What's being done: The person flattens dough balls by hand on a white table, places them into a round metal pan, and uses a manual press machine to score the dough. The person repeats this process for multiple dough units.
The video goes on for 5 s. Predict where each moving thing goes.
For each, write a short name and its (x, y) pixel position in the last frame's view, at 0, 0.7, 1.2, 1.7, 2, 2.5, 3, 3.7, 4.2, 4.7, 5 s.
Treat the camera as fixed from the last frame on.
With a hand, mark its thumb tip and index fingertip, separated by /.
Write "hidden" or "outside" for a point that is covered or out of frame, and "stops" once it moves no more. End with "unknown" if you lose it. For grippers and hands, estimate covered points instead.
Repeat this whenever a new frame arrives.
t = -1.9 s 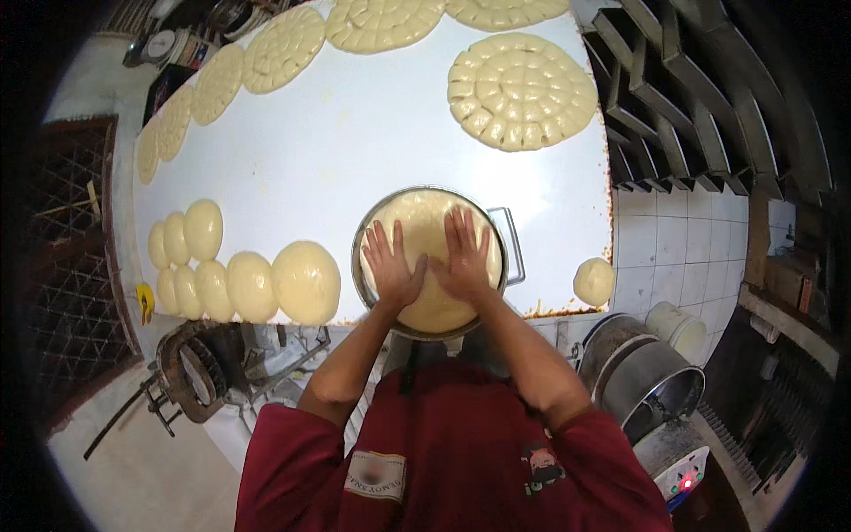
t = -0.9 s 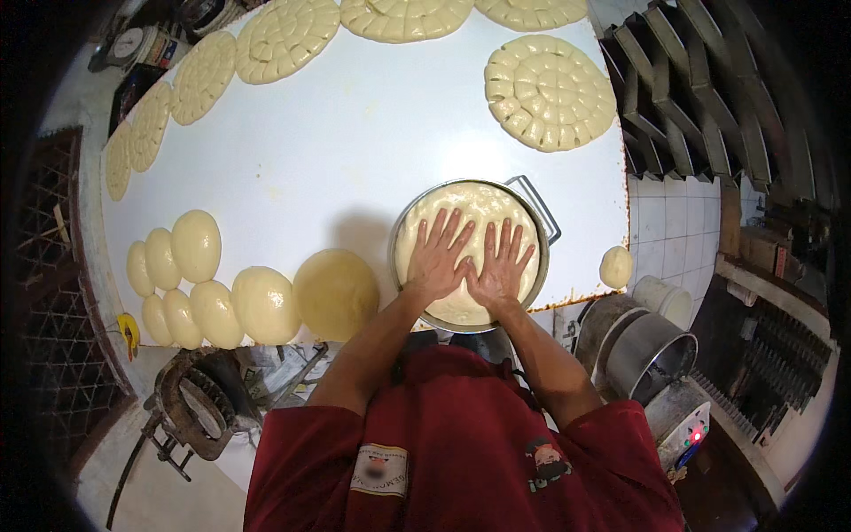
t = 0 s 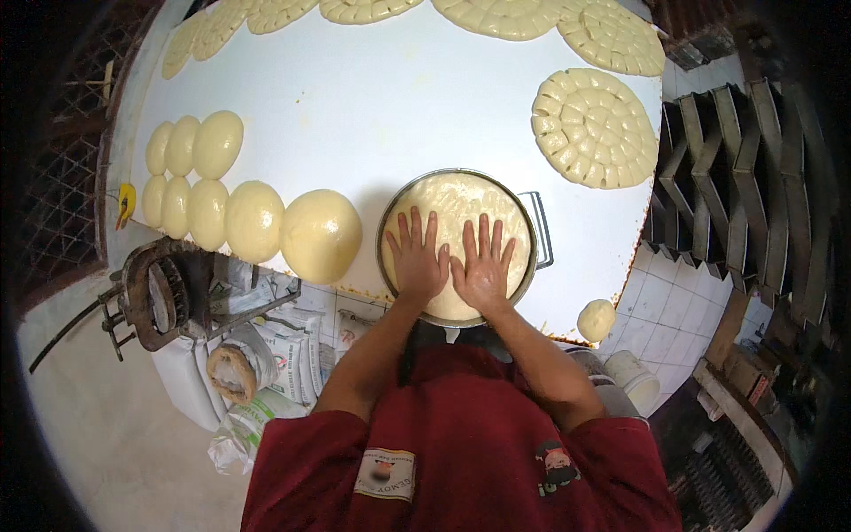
round metal pan with handle: (457, 247) (457, 247) (456, 265) (432, 314) (283, 315) (224, 294) (195, 294) (179, 302) (176, 309) stops
round dough portion: (457, 246) (459, 247) (456, 261) (440, 306) (299, 303) (249, 285) (227, 280) hidden hidden hidden hidden
long metal press lever: (64, 332) (64, 332) (64, 332) (64, 332) (64, 332) (64, 332) (64, 332) (86, 372) (108, 403) (94, 307) (92, 334)
left hand: (447, 249)/(434, 215) (465, 250)/(467, 203) (424, 296)/(416, 260) (363, 301)/(372, 302) (251, 325)/(265, 322) (230, 315)/(243, 314) (238, 309)/(245, 306) (222, 282)/(232, 276) (340, 364)/(343, 366) (326, 357)/(329, 356) (136, 325)/(138, 332)
right hand: (457, 258)/(472, 222) (471, 260)/(501, 239) (529, 260)/(543, 272) (477, 357)/(484, 357) (347, 343)/(356, 333) (275, 293)/(285, 283) (237, 283)/(247, 270) unknown

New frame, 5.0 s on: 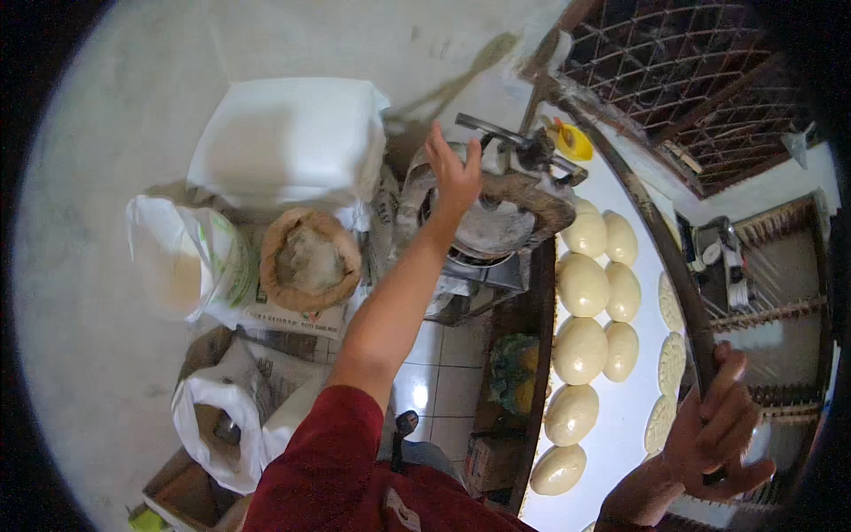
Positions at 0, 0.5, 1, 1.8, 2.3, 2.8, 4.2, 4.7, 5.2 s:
round metal pan with handle: (472, 237) (472, 237) (472, 237) (472, 237) (472, 237) (472, 268) (544, 421) (589, 520) (630, 498)
round dough portion: hidden hidden hidden hidden hidden hidden (545, 415) (591, 520) (632, 498)
long metal press lever: (662, 239) (551, 241) (539, 269) (652, 34) (589, 46) (578, 73) (610, 64) stops
short metal press handle: (495, 130) (495, 130) (495, 130) (513, 120) (511, 129) (523, 125) stops
left hand: (476, 150)/(450, 135) (487, 267)/(477, 247) (528, 351)/(512, 365) (514, 114)/(499, 89) (470, 136)/(467, 130) (459, 292)/(457, 291) (462, 427)/(463, 397) (571, 521)/outside (607, 489)/(594, 502)
right hand: (765, 476)/(721, 473) (496, 442)/(541, 409) (470, 411)/(496, 397) (725, 44)/(724, 46) (651, 46)/(659, 48) (665, 55)/(676, 51) (590, 402)/(569, 409) (634, 488)/(632, 478) (649, 493)/(651, 485)

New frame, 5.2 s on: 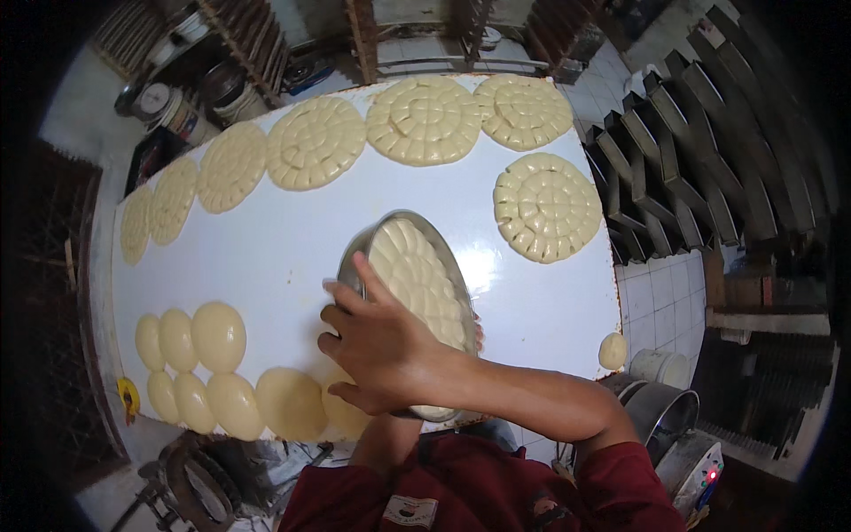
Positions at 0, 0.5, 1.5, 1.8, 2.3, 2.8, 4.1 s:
round metal pan with handle: (410, 314) (457, 218) (314, 258) (312, 255) stops
round dough portion: (418, 295) (429, 263) (446, 215) stops
round dough portion: (218, 335) (218, 335) (218, 335) (218, 335) (221, 335) (286, 428) (514, 335)
left hand: (425, 295)/(461, 294) (401, 223)/(379, 233) (278, 303)/(264, 293) (288, 310)/(271, 293) (215, 339)/(225, 335) (255, 394)/(282, 385) (503, 308)/(493, 295)
right hand: (342, 384)/(343, 341) (512, 198)/(518, 208) (379, 258)/(378, 241) (399, 249)/(405, 235) (218, 325)/(240, 314) (311, 422)/(316, 395) (545, 325)/(535, 330)

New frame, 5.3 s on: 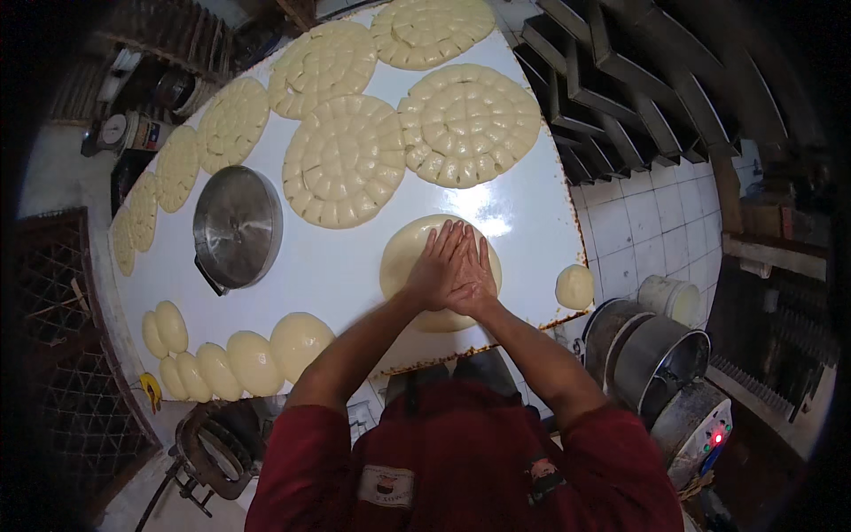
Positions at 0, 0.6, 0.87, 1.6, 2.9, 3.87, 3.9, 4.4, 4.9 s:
left hand: (474, 287)/(465, 233) (500, 317)/(500, 267) (452, 352)/(450, 305) (333, 310)/(321, 276) (395, 447)/(386, 448) (433, 282)/(413, 236) (433, 282)/(414, 235) (488, 306)/(500, 257) (473, 269)/(469, 217)
right hand: (439, 280)/(449, 236) (461, 295)/(481, 284) (446, 326)/(462, 294) (402, 338)/(420, 309) (412, 322)/(416, 278) (403, 292)/(394, 250) (404, 291)/(395, 250) (442, 283)/(458, 248) (429, 254)/(434, 215)

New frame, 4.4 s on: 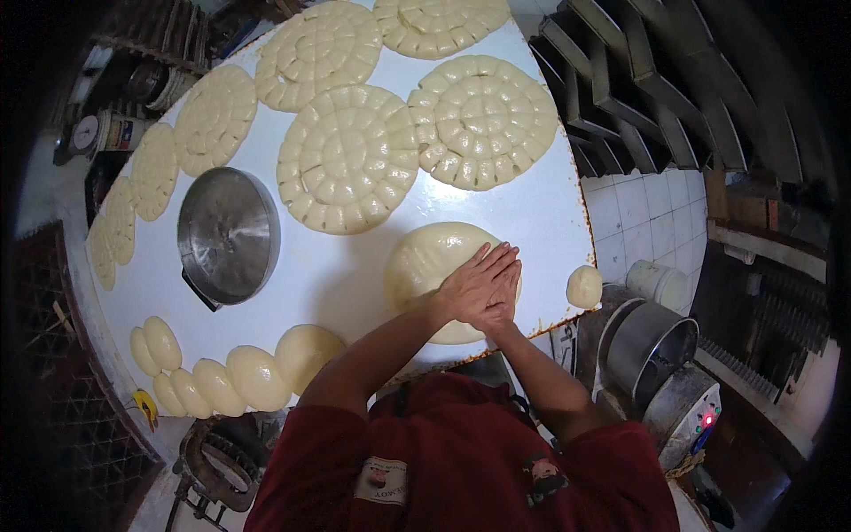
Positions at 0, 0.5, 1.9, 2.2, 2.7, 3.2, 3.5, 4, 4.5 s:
left hand: (504, 309)/(517, 261) (491, 274)/(486, 220) (421, 304)/(408, 254) (420, 316)/(415, 267) (430, 343)/(433, 297) (456, 349)/(459, 302) (466, 344)/(465, 296) (499, 333)/(489, 285) (518, 300)/(509, 252)
right hand: (456, 287)/(473, 251) (445, 258)/(450, 218) (385, 299)/(376, 256) (385, 316)/(379, 271) (405, 335)/(399, 293) (427, 335)/(427, 300) (436, 340)/(428, 301) (461, 323)/(453, 291) (484, 301)/(473, 262)

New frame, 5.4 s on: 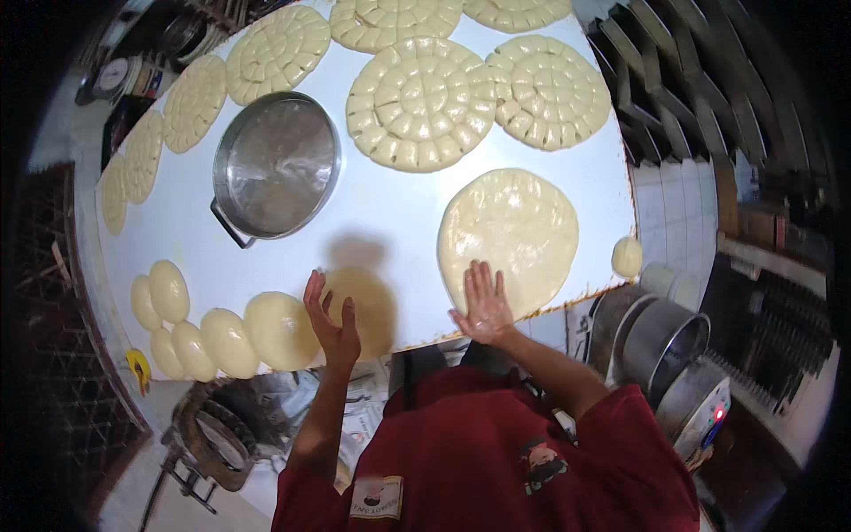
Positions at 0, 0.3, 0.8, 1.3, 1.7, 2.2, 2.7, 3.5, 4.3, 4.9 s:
left hand: (347, 300)/(319, 276) (300, 321)/(277, 300) (282, 331)/(262, 310) (295, 338)/(274, 315) (340, 348)/(317, 326) (396, 337)/(371, 313) (345, 330)/(324, 304) (290, 319)/(278, 291) (386, 325)/(373, 297) (456, 225)/(421, 211)
right hand: (453, 310)/(469, 270) (429, 307)/(432, 262) (428, 246)/(441, 197) (457, 199)/(480, 150) (495, 194)/(529, 157) (531, 233)/(567, 203) (495, 212)/(530, 173) (388, 252)/(409, 212) (473, 305)/(486, 266) (525, 217)/(554, 187)

